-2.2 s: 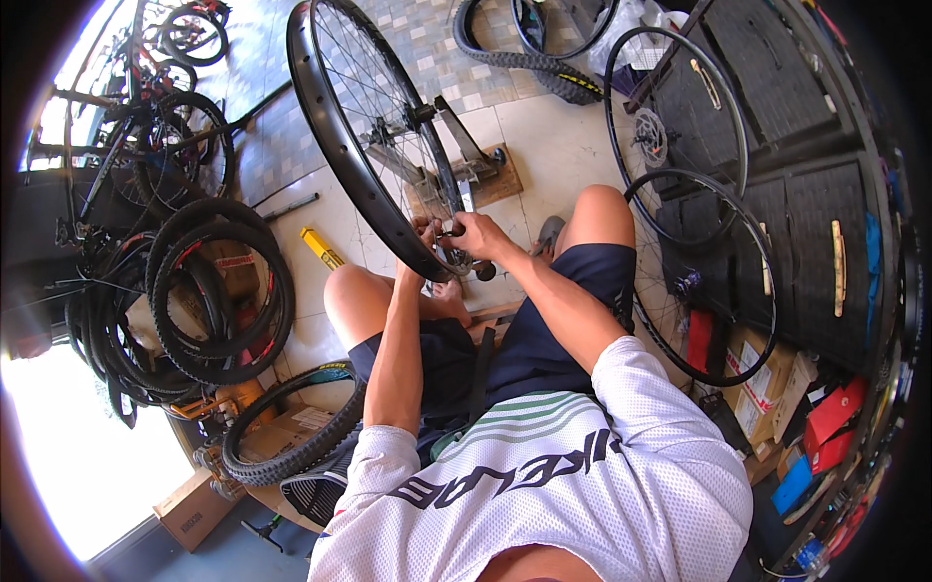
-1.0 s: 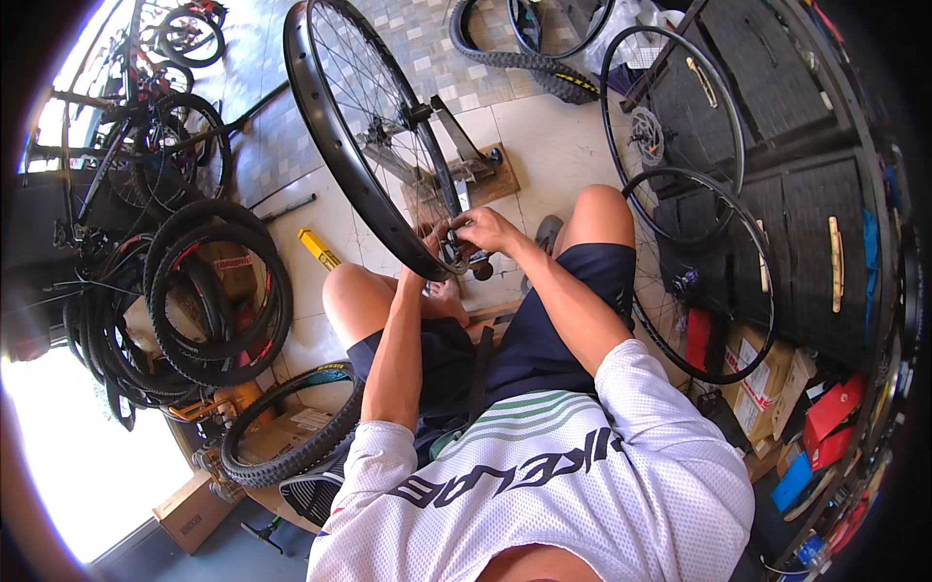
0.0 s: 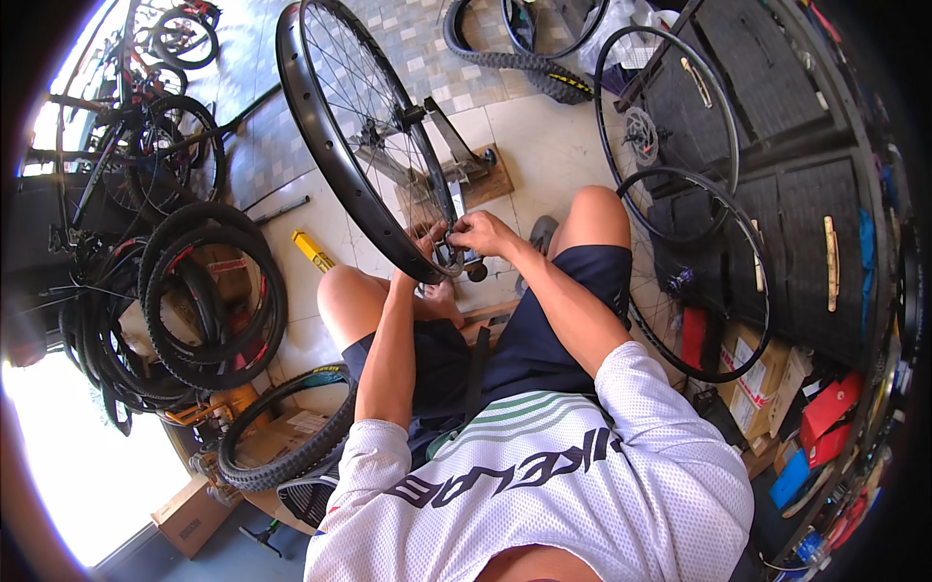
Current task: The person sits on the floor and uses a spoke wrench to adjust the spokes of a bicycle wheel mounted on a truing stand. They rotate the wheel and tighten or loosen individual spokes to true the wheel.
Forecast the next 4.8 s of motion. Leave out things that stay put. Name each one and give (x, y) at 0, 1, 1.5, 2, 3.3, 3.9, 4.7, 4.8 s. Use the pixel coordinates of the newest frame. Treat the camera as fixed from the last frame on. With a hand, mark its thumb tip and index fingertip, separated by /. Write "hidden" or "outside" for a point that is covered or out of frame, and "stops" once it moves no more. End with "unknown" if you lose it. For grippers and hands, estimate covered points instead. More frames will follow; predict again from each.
left hand: (446, 220)/(442, 227) (454, 217)/(448, 239) (446, 222)/(445, 223) (448, 231)/(443, 242) (421, 215)/(424, 237) (444, 223)/(448, 229) (443, 219)/(439, 236) (445, 221)/(442, 238)

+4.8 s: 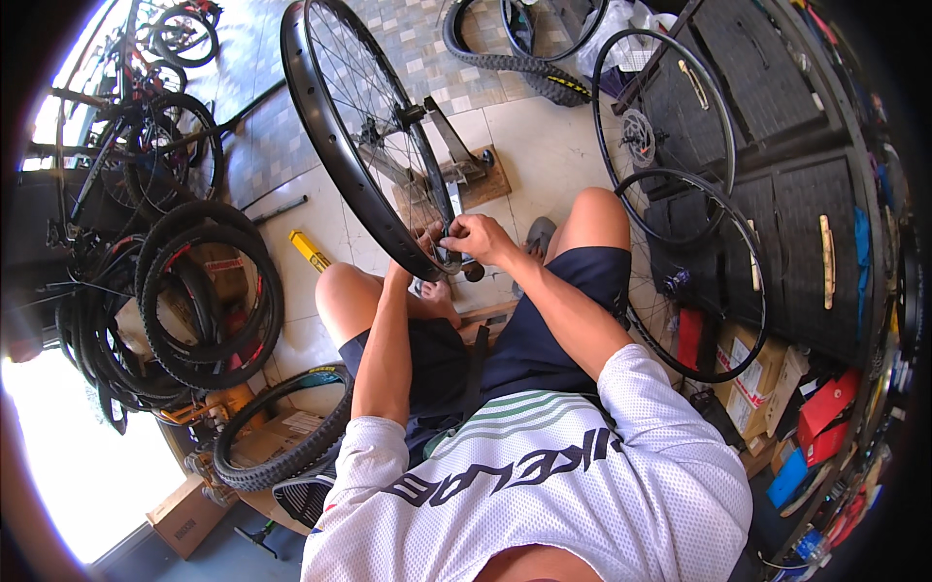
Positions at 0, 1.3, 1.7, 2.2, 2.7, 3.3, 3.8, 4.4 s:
small metal spoke wrench: (444, 237) (446, 236) (448, 236) (455, 232) (449, 236) (454, 220) (447, 237) (446, 232)
left hand: (442, 221)/(438, 238) (443, 224)/(441, 225) (449, 231)/(437, 240) (450, 229)/(442, 229) (447, 232)/(440, 240) (415, 210)/(423, 229) (445, 224)/(448, 233) (432, 222)/(425, 240)

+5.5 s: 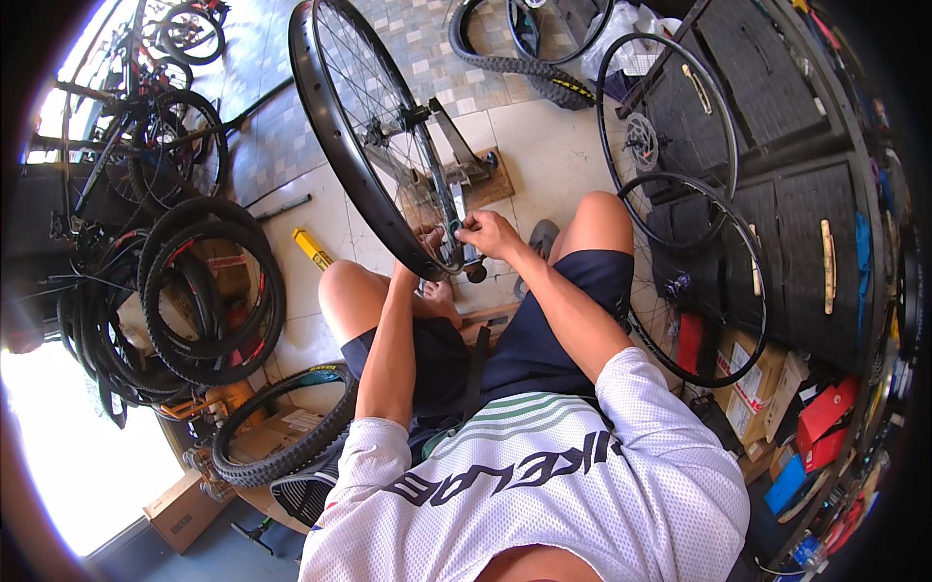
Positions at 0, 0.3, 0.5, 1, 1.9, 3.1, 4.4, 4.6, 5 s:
left hand: (441, 223)/(439, 229) (441, 225)/(440, 224) (448, 228)/(446, 233) (456, 226)/(439, 248) (449, 230)/(433, 241) (442, 227)/(442, 224) (444, 221)/(441, 235) stops

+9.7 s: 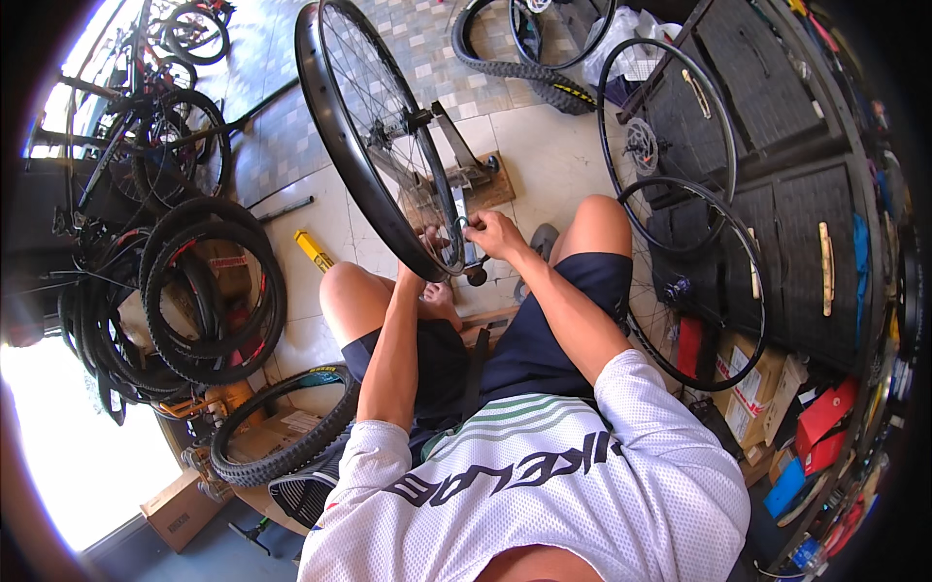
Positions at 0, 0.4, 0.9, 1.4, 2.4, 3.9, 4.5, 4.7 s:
small metal spoke wrench: (465, 223) (453, 245) (456, 239) (451, 241) (459, 234) (446, 239) (469, 222) (462, 229)
left hand: (435, 223)/(441, 226) (448, 235)/(446, 236) (458, 228)/(441, 245) (449, 228)/(440, 241) (446, 227)/(444, 227) (444, 233)/(445, 242) (435, 217)/(442, 223) (440, 224)/(441, 225)
right hand: (464, 231)/(471, 228) (453, 251)/(460, 246) (455, 243)/(457, 237) (453, 247)/(459, 242) (457, 241)/(464, 239) (450, 247)/(452, 242) (464, 230)/(470, 227) (463, 234)/(471, 231)

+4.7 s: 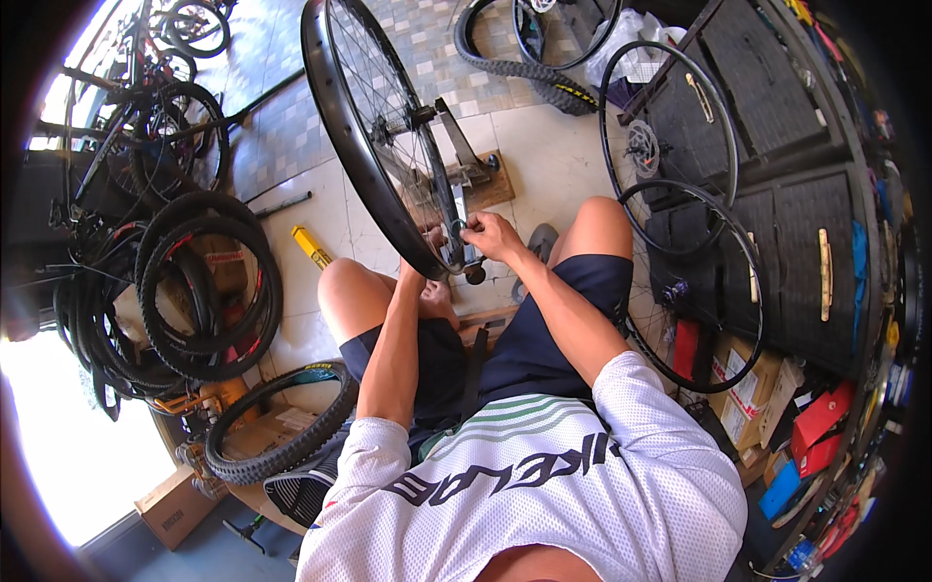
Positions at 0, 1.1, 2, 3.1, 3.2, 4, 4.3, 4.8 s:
left hand: (440, 222)/(441, 223) (448, 226)/(438, 242) (454, 225)/(440, 239) (446, 231)/(446, 241) (450, 229)/(443, 242) (447, 228)/(446, 239) (454, 225)/(447, 238) (431, 218)/(440, 224)
right hand: (463, 232)/(471, 229) (454, 241)/(455, 236) (455, 244)/(456, 237) (450, 246)/(455, 240) (452, 244)/(455, 239) (451, 246)/(458, 240) (454, 243)/(456, 238) (459, 232)/(468, 230)

